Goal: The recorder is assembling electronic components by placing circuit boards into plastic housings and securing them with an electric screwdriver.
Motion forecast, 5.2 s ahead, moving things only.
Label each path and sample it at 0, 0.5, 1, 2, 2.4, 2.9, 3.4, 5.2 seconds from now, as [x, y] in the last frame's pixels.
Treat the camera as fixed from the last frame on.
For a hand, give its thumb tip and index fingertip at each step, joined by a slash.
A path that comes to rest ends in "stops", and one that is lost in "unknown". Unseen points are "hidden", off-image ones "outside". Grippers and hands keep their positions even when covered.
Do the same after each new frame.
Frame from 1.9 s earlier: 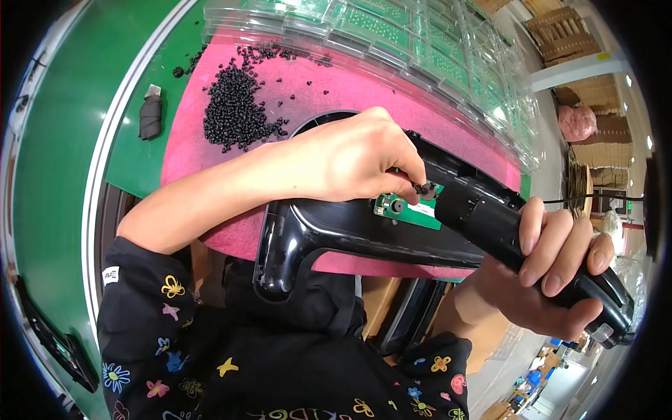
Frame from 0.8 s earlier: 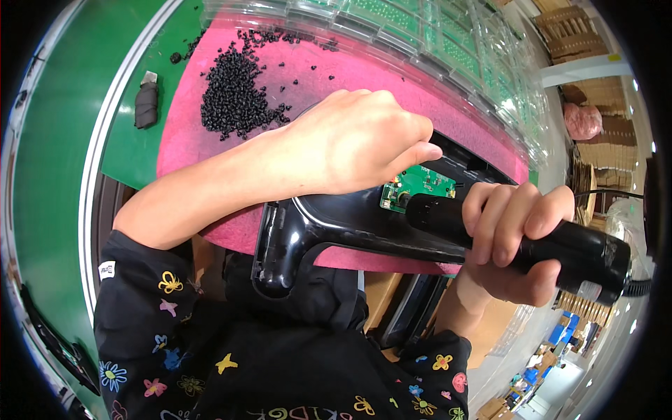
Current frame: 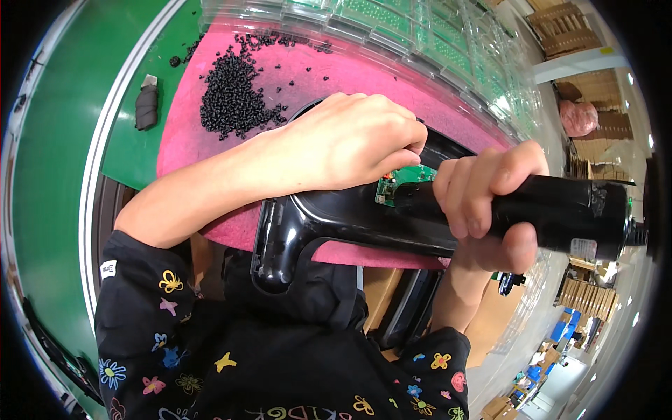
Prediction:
black electric screwdriver: [514, 210] [510, 238] [534, 258] [542, 245] [535, 229] [538, 222] [493, 137] [493, 137]
black plastic housing: [378, 199] [378, 199] [378, 199] [378, 199] [378, 199] [378, 199] [390, 218] [30, 161]
green circuit board: [407, 184] [407, 184] [407, 184] [407, 184] [407, 184] [407, 184] [416, 215] hidden
left hand: [407, 159]/[406, 145] [404, 178]/[401, 161] [410, 199]/[414, 183] [400, 229]/[430, 144] [418, 165]/[426, 137] [385, 104]/[398, 93] [374, 157]/[360, 139] unknown
right hand: [528, 241]/[506, 174] [506, 290]/[511, 207] [589, 329]/[597, 261] [582, 259]/[570, 214] [569, 233]/[549, 194] [563, 235]/[541, 187] [551, 171]/[543, 160] [369, 276]/[379, 286]

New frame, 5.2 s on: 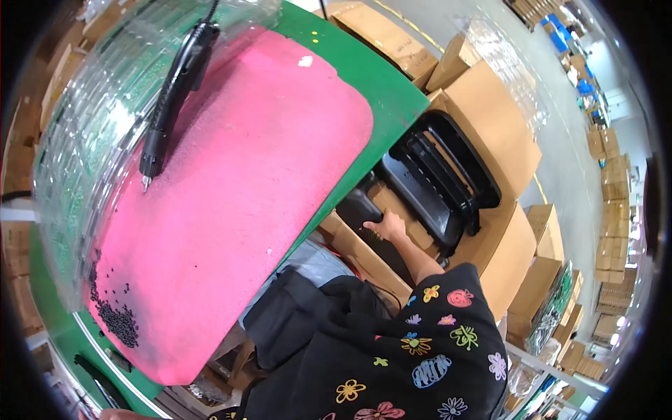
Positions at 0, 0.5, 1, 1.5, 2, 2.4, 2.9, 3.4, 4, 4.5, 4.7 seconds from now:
black plastic housing: [373, 226] [470, 175] [241, 231] [215, 257] [210, 267] [200, 258] stops
green circuit board: hidden hidden hidden [62, 99] [48, 112] [54, 217] [124, 282] [156, 284] [143, 289] [189, 325] [194, 305]
right hand: [364, 226]/[384, 217] [445, 167]/[461, 157] [265, 317]/[269, 285] [68, 115]/[60, 106] [63, 102]/[49, 106] [45, 192]/[34, 196] [133, 242]/[114, 212] [187, 272]/[176, 239] [153, 229]/[192, 248] [245, 327]/[213, 255] [264, 292]/[216, 241]

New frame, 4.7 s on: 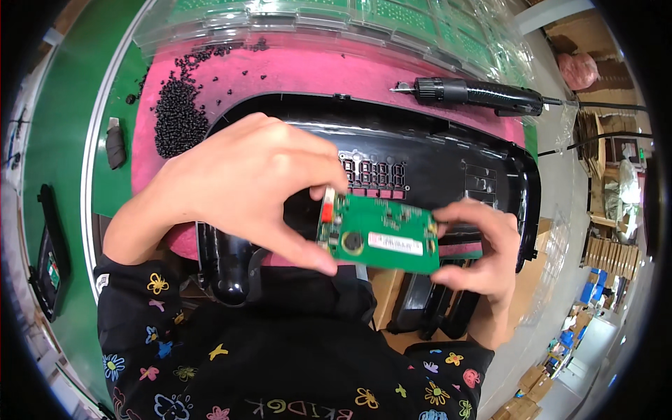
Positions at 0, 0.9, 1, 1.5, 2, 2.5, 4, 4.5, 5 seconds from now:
black electric screwdriver: [476, 94] [476, 94] [476, 94] [476, 94] [476, 94] [476, 94] [522, 207] [540, 190] [528, 169]
green circuit board: [378, 233] [369, 173] [370, 173] [369, 173] [367, 174] [361, 177] stops
left hand: [311, 253]/[331, 190] [312, 200]/[329, 140] [312, 200]/[330, 140] [312, 203]/[328, 142] [315, 208]/[324, 142] [247, 63]/[244, 55] [335, 157]/[342, 143] [318, 152]/[364, 123] [292, 161]/[336, 158]
right hand: [427, 277]/[440, 214] [415, 207]/[424, 158] [416, 207]/[423, 158] [417, 208]/[424, 158] [419, 208]/[424, 156] [529, 117]/[538, 97] [588, 301]/[637, 197] [602, 199]/[573, 143] [572, 157]/[543, 117]

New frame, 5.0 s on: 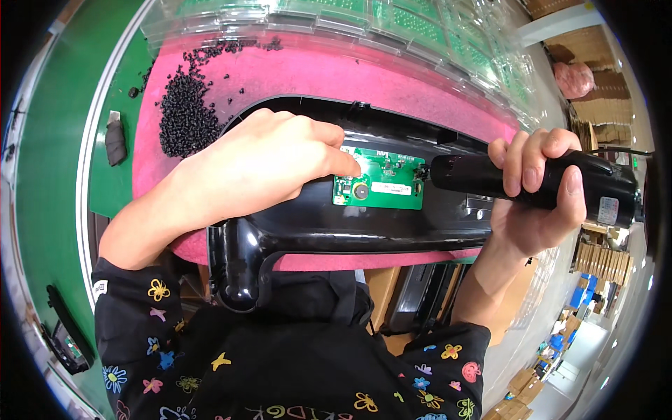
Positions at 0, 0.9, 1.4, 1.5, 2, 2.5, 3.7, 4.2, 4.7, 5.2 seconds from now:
black electric screwdriver: [533, 182] [529, 189] [526, 227] [524, 227] [498, 169] [489, 143] [531, 226] [490, 225] [483, 221] [518, 248]
left hand: [303, 164]/[348, 163] [308, 164]/[349, 162] [366, 191]/[390, 163] [367, 184]/[390, 163] [356, 106]/[344, 99] [345, 133]/[342, 116] [365, 167]/[367, 155] [368, 139]/[340, 131] [355, 159]/[350, 138] [350, 189]/[351, 167]
right hand: [576, 174]/[553, 136] [590, 204]/[559, 153] [614, 322]/[621, 258] [610, 329]/[619, 260] [571, 170]/[516, 118] [535, 146]/[459, 87] unknown

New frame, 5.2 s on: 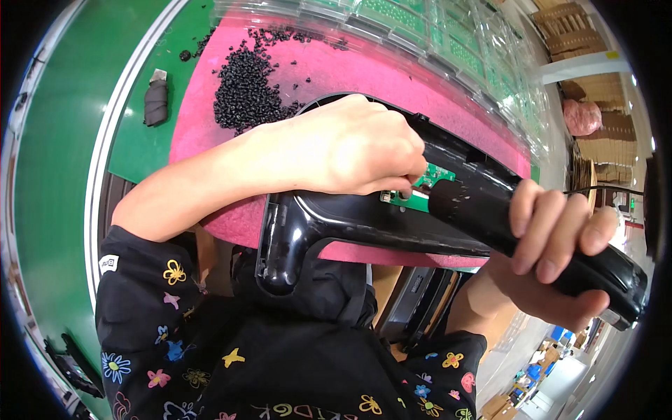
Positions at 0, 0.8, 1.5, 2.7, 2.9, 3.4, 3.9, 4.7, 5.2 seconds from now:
black electric screwdriver: [536, 241] [542, 239] [540, 224] [522, 155] [518, 145] stops
black plastic housing: [386, 202] [386, 202] [386, 202] [458, 206] [87, 90] [50, 144] [63, 135] [32, 202] [32, 202]
green circuit board: [420, 187] [420, 187] [420, 187] [427, 214] [80, 87] [59, 135] [53, 157] [32, 218] [32, 218]
black plastic housing: hidden hidden hidden hidden hidden hidden [412, 285] [407, 284] [514, 323]
left hand: [396, 188]/[400, 168] [383, 113]/[413, 106] [391, 103]/[403, 90] [258, 161]/[269, 136] [35, 207]/[44, 175] [29, 194]/[37, 174] [35, 146]/[33, 145] [354, 115]/[370, 68] [361, 113]/[392, 77]
right hand: [591, 328]/[595, 244] [583, 255]/[564, 207] [582, 245]/[557, 199] unknown

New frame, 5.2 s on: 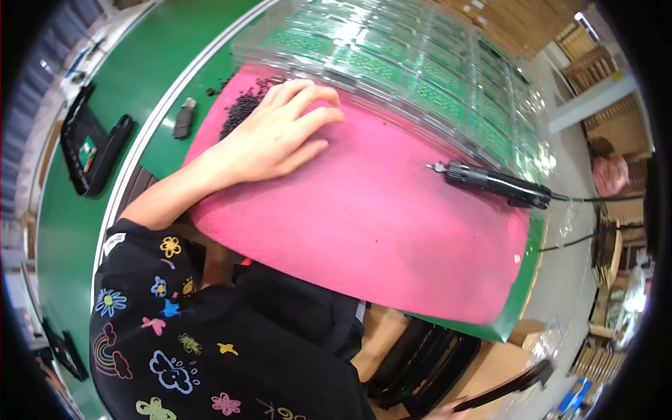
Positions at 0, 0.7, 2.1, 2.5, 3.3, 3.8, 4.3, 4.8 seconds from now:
black plastic housing: [499, 391] [389, 245] [378, 230] stops
green circuit board: hidden [492, 43] [424, 153] [379, 249] [380, 213] stops
left hand: [321, 145]/[343, 116] [368, 175]/[362, 157] [366, 155]/[408, 117] [328, 240]/[379, 207] [332, 216]/[369, 183] [332, 217]/[366, 183] [337, 219]/[367, 182] [286, 131]/[296, 116]
right hand: [462, 395]/[467, 401] [499, 74]/[505, 70] [477, 173]/[490, 150] [406, 304]/[434, 244] [408, 256]/[426, 213] [408, 258]/[425, 215] [416, 262]/[435, 208] [538, 197]/[552, 185]

